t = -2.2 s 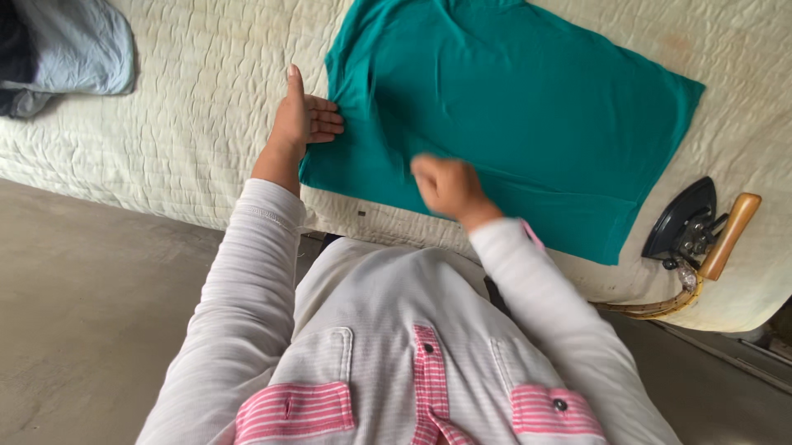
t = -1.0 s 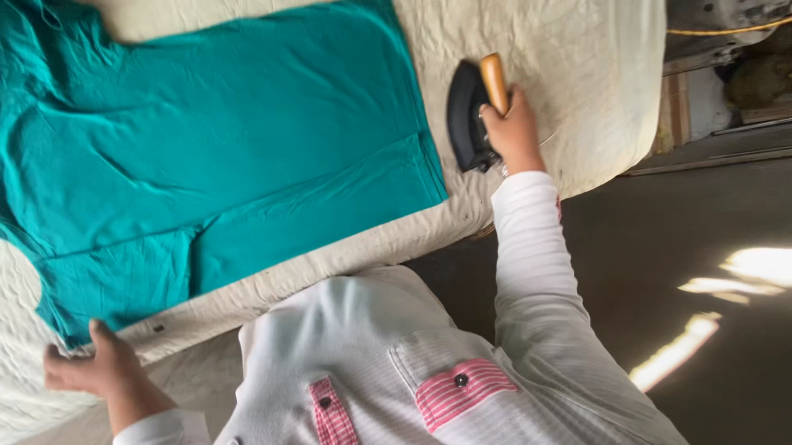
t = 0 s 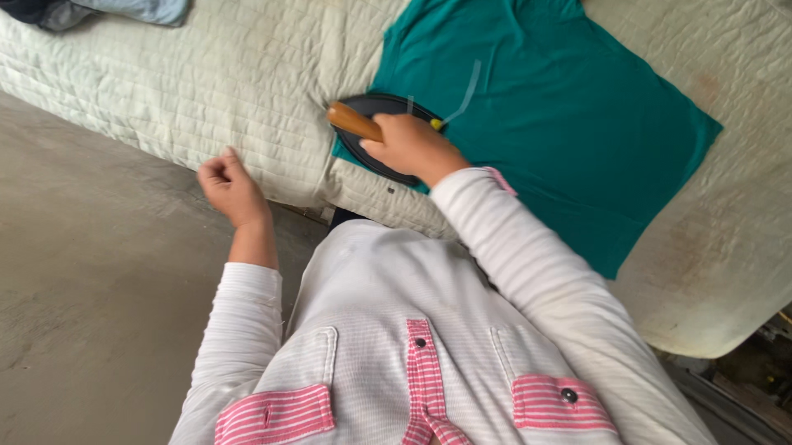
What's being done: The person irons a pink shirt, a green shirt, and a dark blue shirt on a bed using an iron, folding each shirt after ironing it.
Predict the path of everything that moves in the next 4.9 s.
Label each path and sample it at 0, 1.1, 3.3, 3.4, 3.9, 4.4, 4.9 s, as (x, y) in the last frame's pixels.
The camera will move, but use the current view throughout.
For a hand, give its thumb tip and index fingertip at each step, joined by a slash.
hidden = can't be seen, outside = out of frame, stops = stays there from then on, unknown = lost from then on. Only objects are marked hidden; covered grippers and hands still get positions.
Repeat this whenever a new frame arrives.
green t-shirt: (538, 130) (538, 130) (432, 127) (452, 116) (416, 165) (410, 160) (407, 173)
black iron with wooden handle: (381, 136) (477, 138) (668, 198) stops
left hand: (230, 147)/(232, 158) (308, 93)/(293, 102) unknown
right hand: (366, 148)/(379, 141) (476, 142)/(490, 146) (610, 99)/(618, 58) (629, 112)/(621, 88) (572, 214)/(586, 197) (482, 185)/(494, 162) (390, 128)/(399, 117)

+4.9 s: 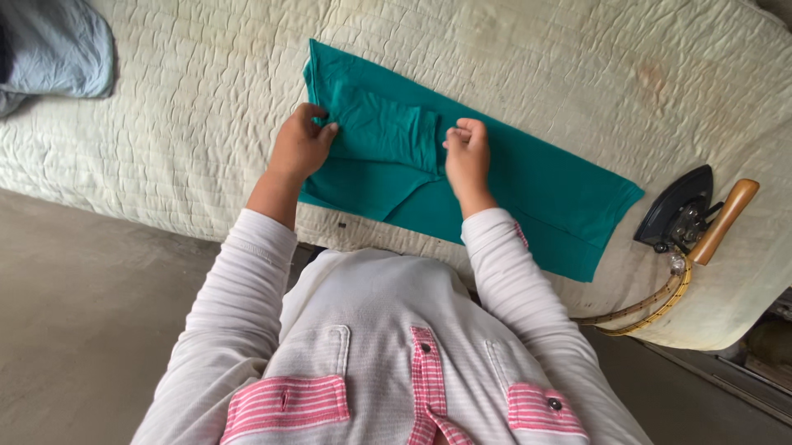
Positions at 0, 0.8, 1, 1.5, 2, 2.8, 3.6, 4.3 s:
green t-shirt: (458, 173) (490, 175) (490, 175) (449, 174) (471, 151) (435, 164) stops
black iron with wooden handle: (691, 218) (691, 218) (673, 209) (604, 196) (338, 76) (411, 129) (533, 172) (682, 231)
left hand: (341, 121)/(329, 114) (454, 178)/(437, 98) (412, 138)/(394, 109) (318, 152)/(312, 149) (312, 162)/(299, 162) (290, 240)/(272, 231) (346, 220)/(331, 216) (500, 251)/(502, 215)
right hand: (450, 128)/(459, 117) (605, 197)/(640, 184) (693, 217)/(746, 213) (631, 193)/(649, 189) (317, 68)/(338, 61) (401, 116)/(419, 117) (536, 162)/(547, 160) (687, 229)/(723, 231)

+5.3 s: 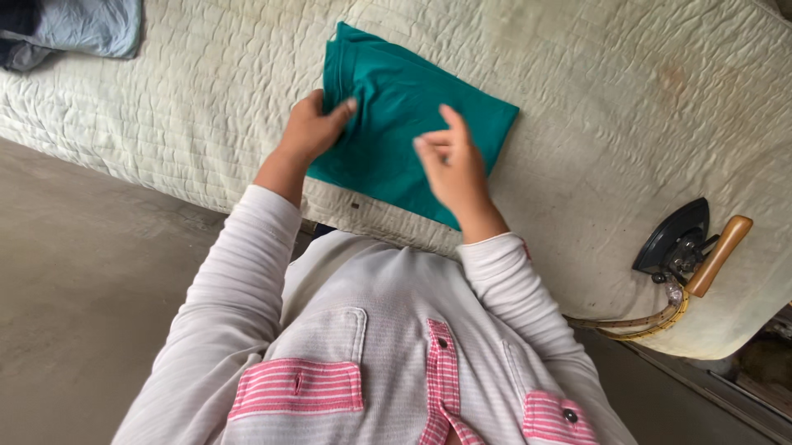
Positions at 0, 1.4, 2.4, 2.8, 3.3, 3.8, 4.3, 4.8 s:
green t-shirt: (402, 124) (528, 178) (532, 176) (532, 176) (532, 176) (534, 185) (612, 152) (524, 172)
black iron with wooden handle: (691, 247) (725, 240) (656, 211) (515, 201) (654, 262) (734, 252) (734, 252) (669, 238)
left hand: (355, 95)/(340, 110) (471, 202)/(458, 195) (351, 189)/(342, 175) (410, 196)/(408, 191) (431, 180)/(427, 173) (525, 119)/(549, 103) (525, 199)/(545, 203) (436, 212)/(425, 206)
right hand: (424, 149)/(451, 114) (697, 229)/(727, 229) (660, 190)/(659, 203) (456, 208)/(470, 186) (630, 251)/(645, 247) (650, 207)/(688, 181) (695, 277)/(694, 268) (677, 226)/(706, 228)

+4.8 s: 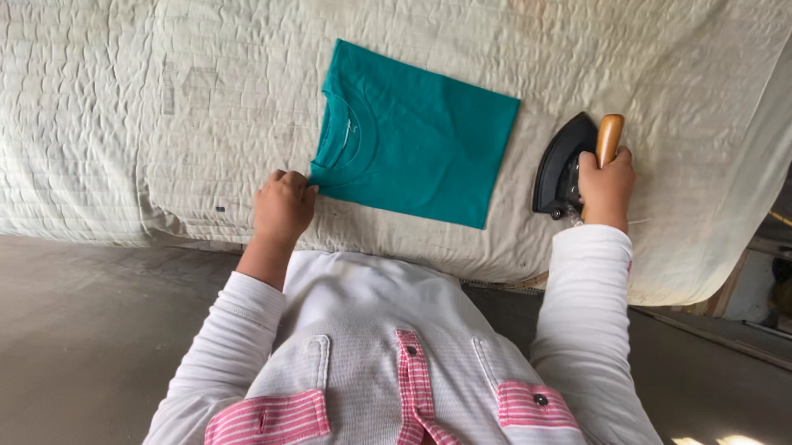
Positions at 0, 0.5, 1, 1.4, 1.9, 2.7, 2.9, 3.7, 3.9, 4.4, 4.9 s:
green t-shirt: (415, 136) (414, 131) (414, 131) (414, 131) (414, 131) (394, 154) (316, 138) outside stops
black iron with wooden handle: (575, 167) (323, 71) (499, 142) (304, 171) (526, 182) (552, 183) stops
dark blue printed t-shirt: hidden hidden hidden hidden hidden outside outside outside outside (308, 174) (404, 210)
left hand: (317, 194)/(304, 190) (276, 188)/(269, 184) (204, 196)/(197, 193) (187, 167)/(185, 169) (284, 138)/(288, 144) (314, 150)/(304, 132) (194, 109)/(180, 85) outside outside (87, 115)/(130, 134) (382, 259)/(372, 207)
right hand: (581, 153)/(615, 147) (303, 63)/(325, 66) (499, 121)/(508, 136) (295, 201)/(303, 174) (536, 183)/(552, 175) (442, 195)/(451, 184) (347, 141)/(368, 103) (269, 99)/(282, 84) (295, 144)/(306, 133) (326, 135)/(341, 127) (446, 191)/(444, 169)

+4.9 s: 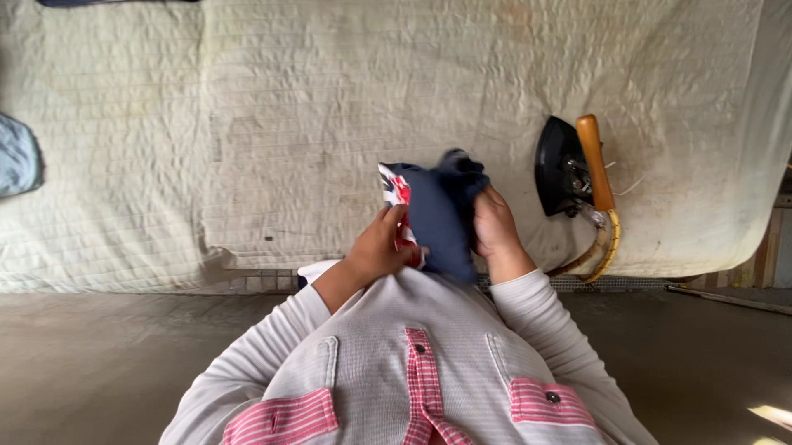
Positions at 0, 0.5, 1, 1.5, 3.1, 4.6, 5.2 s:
black iron with wooden handle: (572, 167) (561, 164) (605, 143) (609, 133) stops
dark blue printed t-shirt: (436, 216) (394, 157) (393, 156) (423, 159) (383, 83) (387, 139) (382, 83)
left hand: (425, 261)/(406, 217) (272, 245)/(253, 237) (434, 187)/(437, 180) (412, 261)/(351, 173) outside (231, 209)/(213, 201) outside
right hand: (474, 189)/(468, 171) (577, 153)/(602, 146) (645, 129)/(661, 123) (533, 147)/(528, 130) (310, 282)/(291, 224) (536, 217)/(551, 201) outside

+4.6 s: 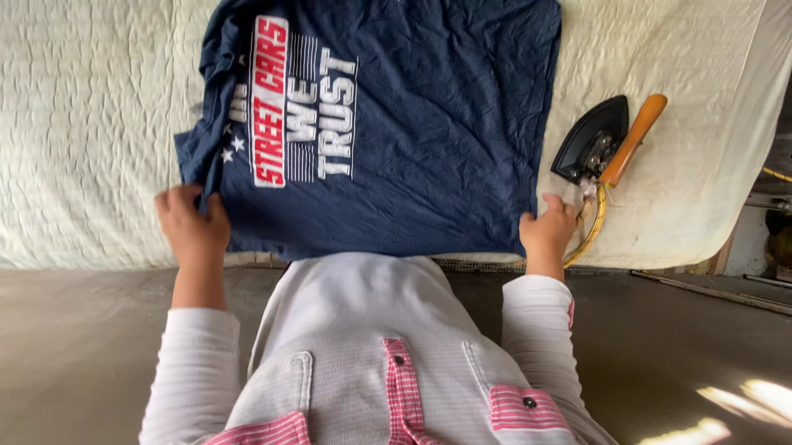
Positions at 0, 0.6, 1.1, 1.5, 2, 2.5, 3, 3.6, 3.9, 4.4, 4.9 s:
dark blue printed t-shirt: (384, 130) (382, 69) (399, 75) (391, 31) (391, 92) (384, 112) (373, 118) (382, 124) (377, 123) (387, 132) (378, 119)
left hand: (217, 197)/(198, 189) outside unknown
right hand: (526, 217)/(542, 201) outside outside outside (520, 201)/(545, 193) (529, 208)/(545, 188) (554, 172)/(559, 175) (531, 200)/(534, 194) (551, 216)/(556, 210) (559, 213)/(566, 218) (522, 218)/(537, 198)

